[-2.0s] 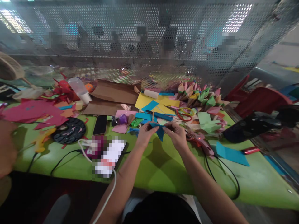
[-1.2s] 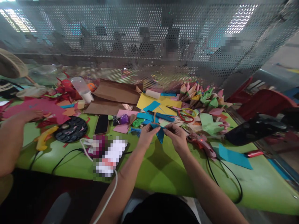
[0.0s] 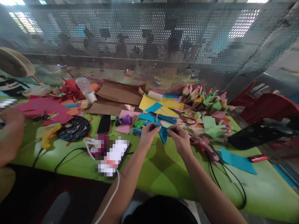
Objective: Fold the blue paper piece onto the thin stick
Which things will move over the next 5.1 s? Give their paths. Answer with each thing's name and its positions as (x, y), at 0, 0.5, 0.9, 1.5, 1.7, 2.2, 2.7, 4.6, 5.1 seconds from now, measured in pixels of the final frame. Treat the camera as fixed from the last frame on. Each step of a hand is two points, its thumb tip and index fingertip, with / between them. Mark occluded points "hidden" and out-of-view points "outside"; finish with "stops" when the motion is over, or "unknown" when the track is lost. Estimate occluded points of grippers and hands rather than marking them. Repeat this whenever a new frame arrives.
folded blue paper piece: (163, 133) (163, 132) (163, 132) (160, 129) (160, 130) (166, 136) (167, 136) (175, 186) (169, 124)
left hand: (162, 127)/(159, 127) (159, 125)/(156, 126) (159, 124)/(156, 125) (160, 125)/(158, 126) (162, 126)/(160, 127) (166, 132)/(167, 133) (167, 133)/(168, 134) (172, 171)/(186, 159) (164, 116)/(162, 119)
right hand: (166, 130)/(168, 131) (167, 130)/(168, 131) (167, 130)/(169, 131) (163, 132)/(166, 132) (166, 131)/(167, 128) (169, 130)/(169, 129) (169, 129)/(170, 130) (125, 171)/(122, 175) unknown

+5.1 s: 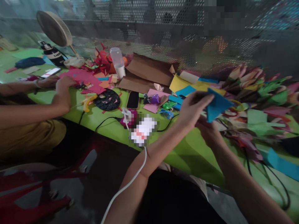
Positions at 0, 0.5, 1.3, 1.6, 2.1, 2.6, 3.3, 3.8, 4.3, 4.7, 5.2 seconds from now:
folded blue paper piece: (217, 105) (204, 108) (204, 115) stops
left hand: (211, 95)/(208, 97) (205, 103)/(198, 102) (209, 110)/(202, 109) (211, 108)/(201, 108) (211, 109)/(203, 108) (210, 110)/(203, 108) (211, 109)/(203, 108) (211, 110)/(203, 108) (212, 110)/(204, 108) (210, 110)/(203, 108) (213, 111)/(205, 109)

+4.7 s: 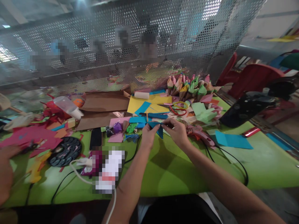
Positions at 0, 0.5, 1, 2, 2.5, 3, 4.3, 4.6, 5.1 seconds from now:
folded blue paper piece: (159, 129) (160, 129) (161, 129) (161, 128) (161, 128) (162, 128) (164, 127) (156, 121) (159, 124)
left hand: (161, 124)/(158, 123) (163, 125)/(160, 124) (161, 123)/(158, 123) (155, 121)/(152, 122) (155, 121)/(152, 122) (154, 120)/(153, 122) (157, 121)/(156, 127) (153, 120)/(149, 125) (157, 121)/(154, 119)
right hand: (162, 125)/(162, 126) (163, 124)/(163, 126) (163, 124)/(164, 125) (163, 123)/(164, 124) (163, 123)/(164, 124) (163, 123)/(164, 124) (163, 122)/(164, 121) (164, 123)/(161, 118) (161, 123)/(165, 126)

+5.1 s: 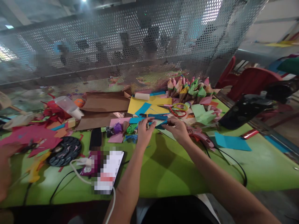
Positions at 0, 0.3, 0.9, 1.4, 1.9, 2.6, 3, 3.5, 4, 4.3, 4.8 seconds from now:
left hand: (157, 122)/(154, 119) (163, 126)/(161, 127) (162, 128)/(162, 128) (160, 128)/(161, 128) (160, 129)/(161, 128) stops

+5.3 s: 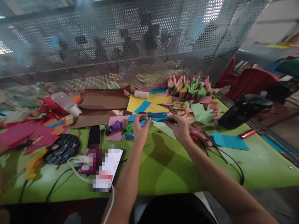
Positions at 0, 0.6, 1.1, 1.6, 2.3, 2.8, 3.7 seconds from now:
left hand: (151, 117)/(146, 116) (153, 120)/(151, 125) (158, 121)/(155, 125) (160, 123)/(156, 126) (155, 120)/(152, 125) (155, 120)/(151, 121) (155, 120)/(152, 121)
right hand: (164, 120)/(165, 120) (164, 122)/(163, 120) (161, 122)/(163, 125) (160, 123)/(164, 126) (158, 126)/(162, 130) (157, 126)/(161, 131) (162, 121)/(162, 123)

